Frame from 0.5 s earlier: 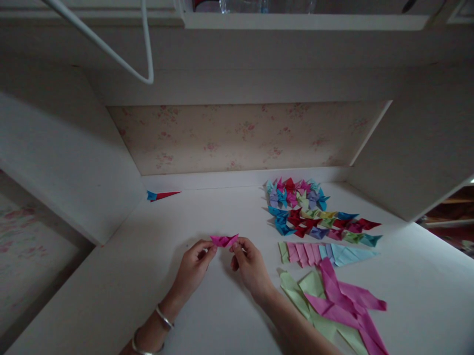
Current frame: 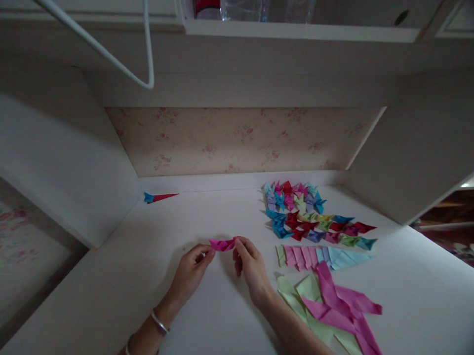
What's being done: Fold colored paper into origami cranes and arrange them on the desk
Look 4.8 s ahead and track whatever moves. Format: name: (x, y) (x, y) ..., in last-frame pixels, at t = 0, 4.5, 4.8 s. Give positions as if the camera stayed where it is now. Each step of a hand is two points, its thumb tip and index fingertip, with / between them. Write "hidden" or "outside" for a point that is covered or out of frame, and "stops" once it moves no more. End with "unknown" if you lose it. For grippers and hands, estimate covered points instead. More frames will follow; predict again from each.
magenta origami crane: (223, 245) (372, 236) (372, 236)
blue origami crane: (149, 198) (197, 226) (238, 250)
left hand: (215, 251)/(216, 251) (197, 228)/(190, 225) (234, 255)/(229, 254)

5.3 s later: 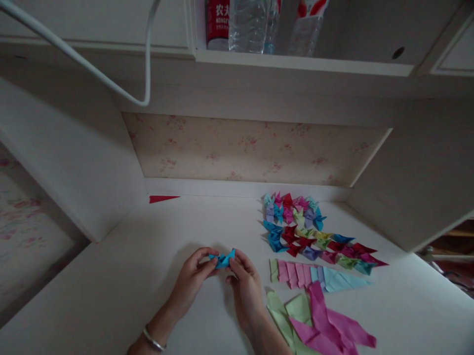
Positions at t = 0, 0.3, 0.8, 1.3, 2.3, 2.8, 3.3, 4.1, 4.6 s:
blue origami crane: (224, 260) (225, 257) (226, 254) (225, 254) (225, 254) (226, 255) (228, 257) (247, 234) (259, 232)
left hand: (218, 259)/(217, 254) (218, 259)/(219, 257) (219, 259)/(221, 264) (219, 258)/(221, 261) (218, 259)/(219, 263) (219, 260)/(219, 259) (220, 260)/(217, 254) (242, 235)/(244, 233) (256, 233)/(257, 235)
right hand: (233, 258)/(235, 250) (235, 257)/(237, 250) (235, 257)/(238, 250) (234, 256)/(232, 257) (235, 255)/(233, 257) (237, 255)/(235, 258) (239, 255)/(236, 258) (230, 265)/(227, 271) (229, 269)/(228, 277)

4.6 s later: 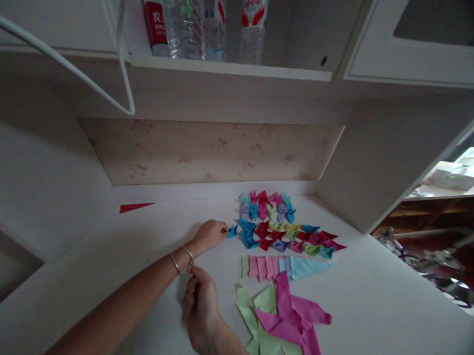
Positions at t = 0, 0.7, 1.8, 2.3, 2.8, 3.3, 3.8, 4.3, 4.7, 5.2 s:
red folded paper triangle: (133, 207) (133, 207) (133, 207) (143, 208) (187, 258) (186, 272) (192, 261) (310, 263) (312, 269) (310, 270)
right hand: (194, 271)/(193, 280) (192, 273)/(190, 278) (163, 305)/(156, 304) (163, 304)/(156, 303) unknown

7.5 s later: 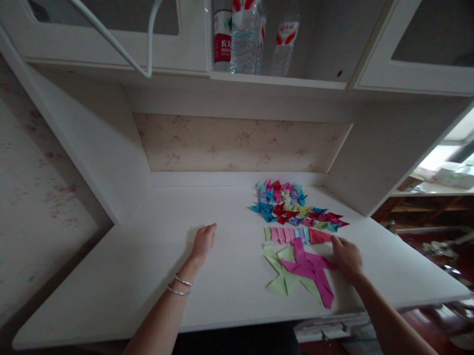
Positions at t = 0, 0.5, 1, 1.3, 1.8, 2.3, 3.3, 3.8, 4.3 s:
stacked magenta and green paper pinwheels: (299, 269) (299, 269) (299, 269) (299, 269) (299, 269) (299, 269) (305, 268) (296, 269) (234, 259)
left hand: (217, 225)/(209, 237) (221, 226)/(215, 239) (223, 227)/(216, 240) (224, 227)/(217, 240) (221, 225)/(214, 237) (220, 225)/(215, 237) (310, 285)/(309, 276) (320, 304)/(319, 287) (241, 281)/(251, 272)

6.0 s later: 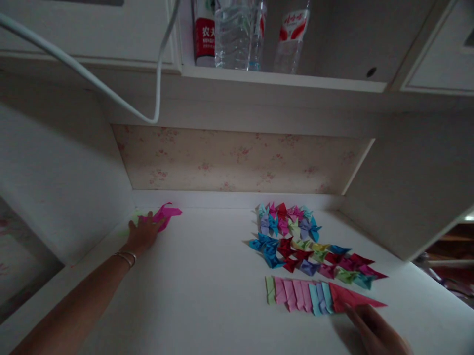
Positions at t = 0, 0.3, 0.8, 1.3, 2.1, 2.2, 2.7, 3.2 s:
red folded paper triangle: (348, 299) (348, 299) (338, 300) (326, 301) (249, 326) (225, 302) (167, 229) (155, 216)
stacked magenta and green paper pinwheels: (157, 218) (145, 224) stops
bunch of pastel folded paper triangles: (301, 295) (301, 295) (300, 295) (297, 292) (229, 309) (208, 271) (155, 215) (154, 211)
left hand: (155, 226)/(163, 217) (188, 243)/(196, 238) (277, 312)/(278, 294) (277, 305)/(281, 288) (214, 293)/(215, 271) (180, 271)/(182, 259) (131, 257)/(144, 252) (153, 253)/(161, 252)
right hand: (347, 310)/(347, 313) (351, 310)/(343, 295) (350, 308)/(339, 283) (332, 306)/(322, 286) (251, 323)/(250, 321) (217, 294)/(218, 293) (158, 215)/(161, 222) (167, 225)/(169, 216)

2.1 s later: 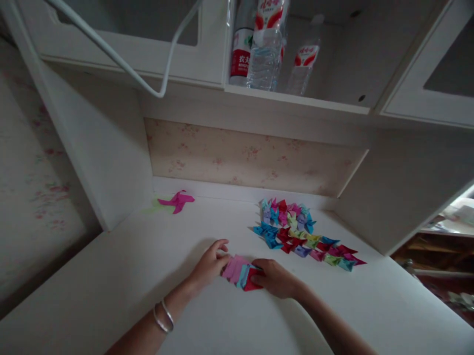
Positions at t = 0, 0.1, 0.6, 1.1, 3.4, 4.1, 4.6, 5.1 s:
red folded paper triangle: (254, 280) (238, 260) (190, 208) (177, 198) (215, 199) (171, 204) (171, 204) hidden
bunch of pastel folded paper triangles: (237, 271) (223, 242) (178, 197) (175, 194) (200, 207) (196, 206) (196, 206) (175, 201)
left hand: (229, 255)/(228, 242) (203, 238)/(202, 231) (161, 226)/(171, 224) (179, 224)/(184, 225) (211, 203)/(216, 199) (211, 214)/(211, 207) (202, 209)/(208, 209) (182, 204)/(176, 196)
right hand: (255, 279)/(254, 279) (231, 255)/(231, 257) (182, 197)/(183, 203) (186, 207)/(187, 200) (233, 258)/(229, 263) stops

